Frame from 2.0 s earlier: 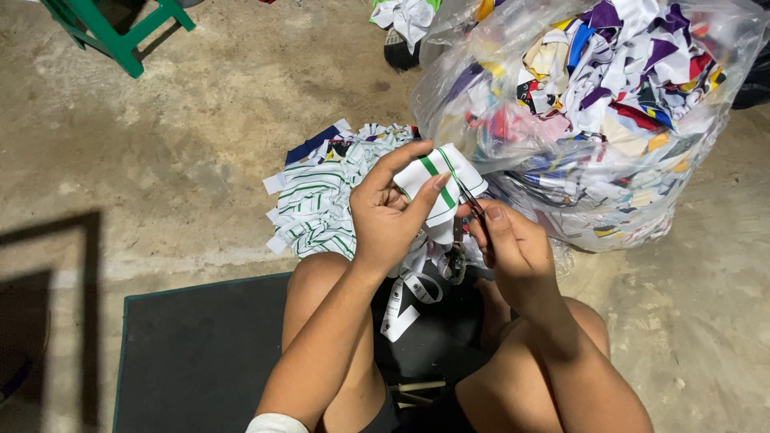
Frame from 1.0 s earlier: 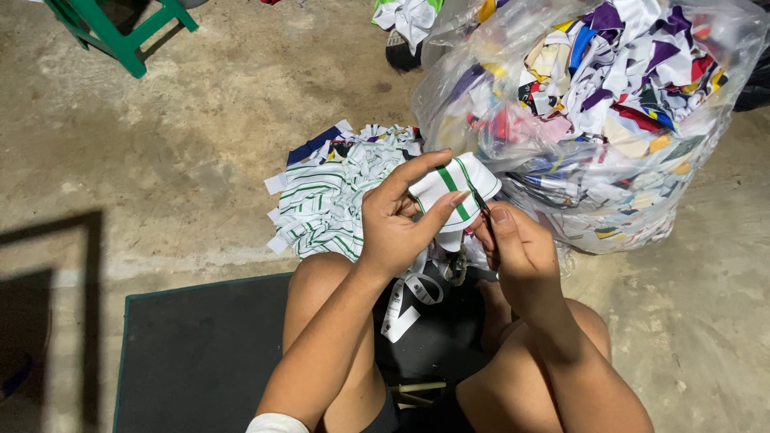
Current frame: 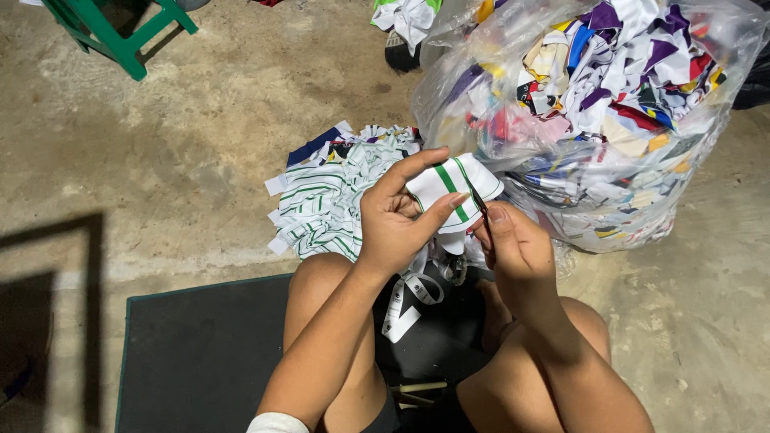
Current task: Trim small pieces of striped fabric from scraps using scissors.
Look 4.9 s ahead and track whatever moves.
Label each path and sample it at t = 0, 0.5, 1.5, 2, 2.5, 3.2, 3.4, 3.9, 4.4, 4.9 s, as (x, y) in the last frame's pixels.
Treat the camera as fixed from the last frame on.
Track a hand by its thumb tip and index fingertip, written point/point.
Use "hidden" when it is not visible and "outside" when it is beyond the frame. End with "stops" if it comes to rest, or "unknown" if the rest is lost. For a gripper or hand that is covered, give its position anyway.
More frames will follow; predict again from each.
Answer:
small thread snips with red and green handles: (482, 210) (482, 210) (482, 213) (487, 213) (487, 213) (487, 208) (489, 211) (510, 198) (514, 178) (522, 168)
white fabric scrap with green stripes: (455, 192) (456, 193) (457, 196) (462, 199) (463, 200) (459, 197) (448, 190) (460, 185) (472, 182) (473, 198)
left hand: (462, 196)/(442, 153) (460, 197)/(439, 149) (463, 206)/(442, 152) (467, 210)/(448, 155) (469, 212)/(452, 157) (465, 211)/(448, 153) (450, 197)/(429, 143) (466, 196)/(470, 163) (468, 194)/(477, 158) (459, 178)/(456, 175)
right hand: (498, 208)/(476, 238) (497, 205)/(474, 236) (499, 206)/(482, 247) (502, 209)/(484, 247) (502, 211)/(484, 244) (503, 208)/(479, 242) (504, 208)/(469, 228) (476, 203)/(486, 183) (483, 182)/(489, 184) (499, 171)/(500, 183)

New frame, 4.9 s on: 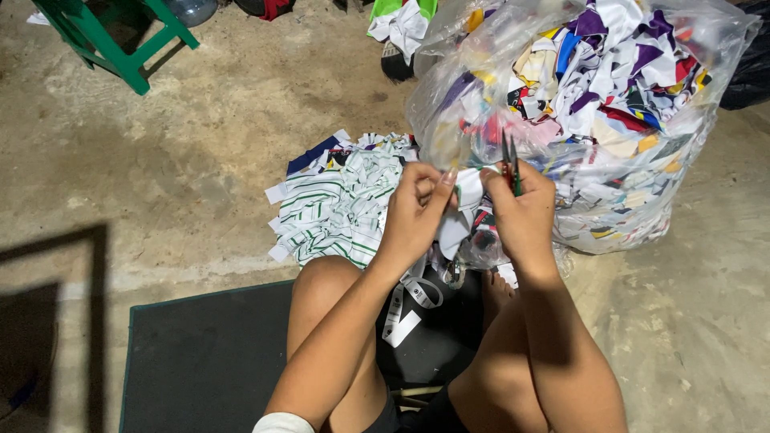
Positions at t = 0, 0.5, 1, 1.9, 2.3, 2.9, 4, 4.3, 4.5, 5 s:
small thread snips with red and green handles: (510, 168) (494, 203) (479, 193) (476, 200) (490, 193) (519, 177) (498, 220) (478, 216) stops
white fabric scrap with green stripes: (463, 198) (465, 222) (449, 209) (442, 247) (444, 199) (459, 199) (438, 195) (430, 190) (429, 190) (439, 193)
left hand: (449, 180)/(446, 177) (469, 185)/(451, 217) (450, 175)/(439, 187) (463, 189)/(465, 169) (452, 166)/(449, 146) (451, 173)/(447, 141) (446, 190)/(422, 138) (448, 194)/(419, 140) (445, 191)/(415, 136) (456, 204)/(429, 147)
right hand: (488, 172)/(490, 184) (472, 206)/(488, 220) (462, 196)/(476, 209) (460, 210)/(477, 218) (470, 185)/(482, 178) (491, 181)/(493, 164) (512, 210)/(483, 202) (503, 218)/(470, 225) (497, 215)/(468, 226) (495, 210)/(465, 224)

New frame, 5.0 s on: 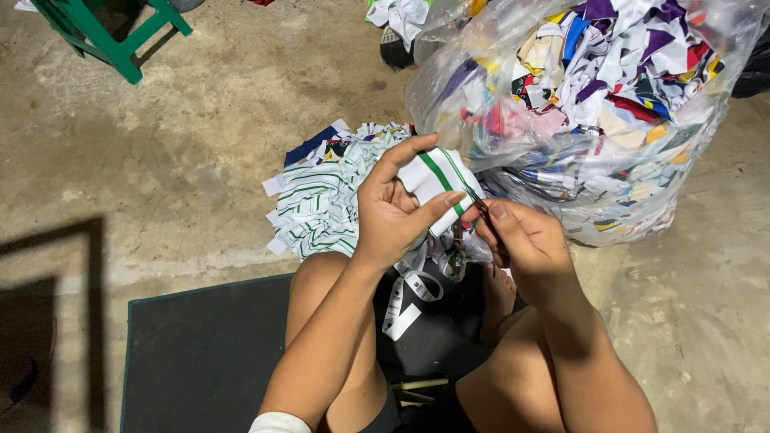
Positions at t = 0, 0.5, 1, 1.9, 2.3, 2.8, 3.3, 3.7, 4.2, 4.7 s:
left hand: (458, 198)/(431, 138) (461, 201)/(435, 143) (463, 201)/(438, 143) (463, 204)/(440, 144) (463, 203)/(439, 143) (464, 204)/(440, 144) (464, 206)/(439, 144) (459, 202)/(434, 141) (458, 204)/(434, 141) (439, 183)/(416, 132)
right hand: (499, 204)/(468, 219) (498, 202)/(470, 222) (496, 205)/(471, 225) (495, 204)/(475, 227) (497, 204)/(471, 227) (497, 205)/(474, 227) (496, 204)/(474, 228) (497, 206)/(473, 231) (496, 205)/(476, 234) (509, 205)/(477, 221)

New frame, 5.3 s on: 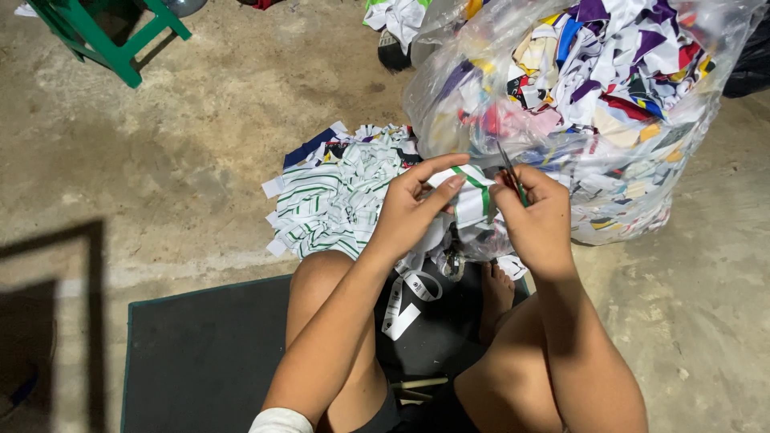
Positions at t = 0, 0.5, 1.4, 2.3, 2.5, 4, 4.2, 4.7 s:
small thread snips with red and green handles: (514, 178) (519, 163) (516, 177) (537, 152) (492, 169) (469, 203) stops
white fabric scrap with green stripes: (463, 196) (478, 216) (443, 200) (450, 201) (421, 177) (428, 168) (432, 171) (435, 173)
left hand: (462, 178)/(466, 156) (456, 177)/(462, 235) (432, 154)/(446, 154) (433, 167)/(429, 136) (413, 160)/(392, 124) (443, 190)/(395, 131) (449, 193)/(401, 134) (455, 197)/(407, 138)
right hand: (495, 185)/(491, 189) (501, 176)/(501, 179) (481, 186)/(489, 177) (525, 165)/(515, 158) (487, 190)/(465, 186) (483, 205)/(453, 225) (485, 205)/(455, 220) (489, 201)/(464, 236)

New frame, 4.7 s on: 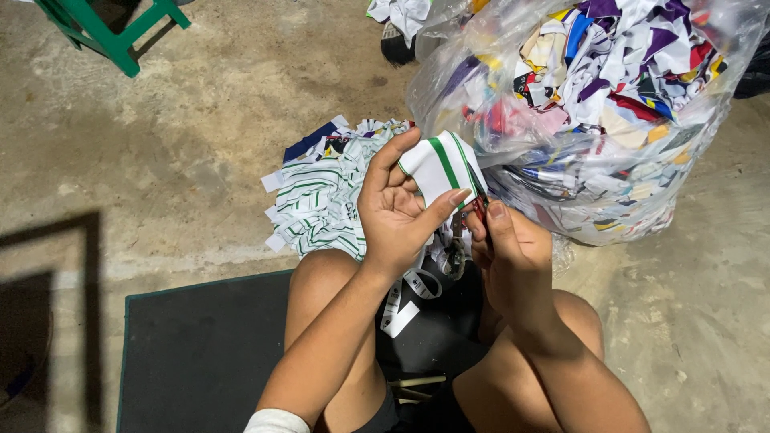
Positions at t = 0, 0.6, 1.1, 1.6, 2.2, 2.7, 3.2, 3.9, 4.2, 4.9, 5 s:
left hand: (461, 196)/(412, 134) (446, 187)/(392, 127) (453, 193)/(398, 131) (456, 194)/(399, 130) (456, 195)/(405, 132) (459, 197)/(409, 135) (462, 199)/(410, 136) (469, 205)/(421, 141) (465, 202)/(415, 137) (469, 206)/(425, 139) (471, 208)/(429, 139)
right hand: (496, 200)/(469, 235) (493, 205)/(456, 209) (490, 203)/(457, 215) (492, 202)/(461, 218) (494, 203)/(460, 212) (497, 204)/(472, 233) (500, 204)/(470, 233) (505, 204)/(483, 243) stops

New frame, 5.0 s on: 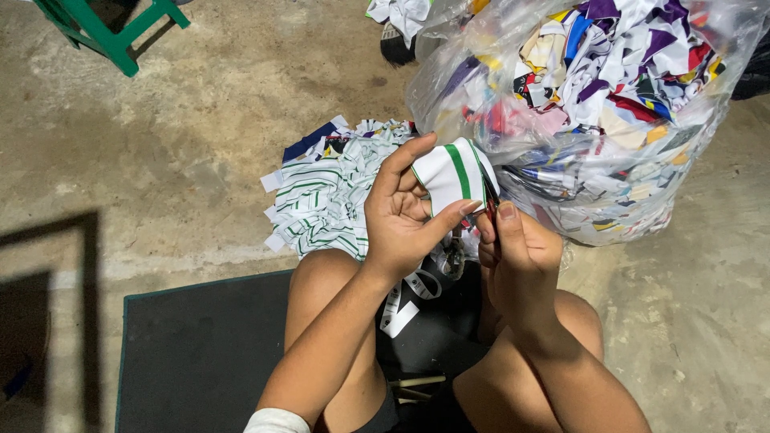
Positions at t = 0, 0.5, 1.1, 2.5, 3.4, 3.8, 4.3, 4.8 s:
small thread snips with red and green handles: (491, 203) (496, 201) (498, 203) (506, 200) (505, 203) (502, 204) (505, 203) (497, 210)
white fabric scrap with green stripes: (454, 176) (457, 178) (463, 181) (473, 186) (467, 184) (469, 184) (471, 187) (446, 189)
left hand: (471, 208)/(428, 138) (472, 209)/(429, 137) (476, 212)/(436, 138) (483, 217)/(450, 145) (483, 218)/(449, 146) (482, 217)/(449, 145) (486, 221)/(454, 150) (460, 202)/(418, 135)
right hand: (507, 199)/(483, 239) (512, 197)/(487, 240) (511, 201)/(486, 240) (521, 201)/(493, 237) (527, 205)/(496, 241) (518, 203)/(492, 241) (518, 203)/(494, 241) (520, 202)/(479, 209)

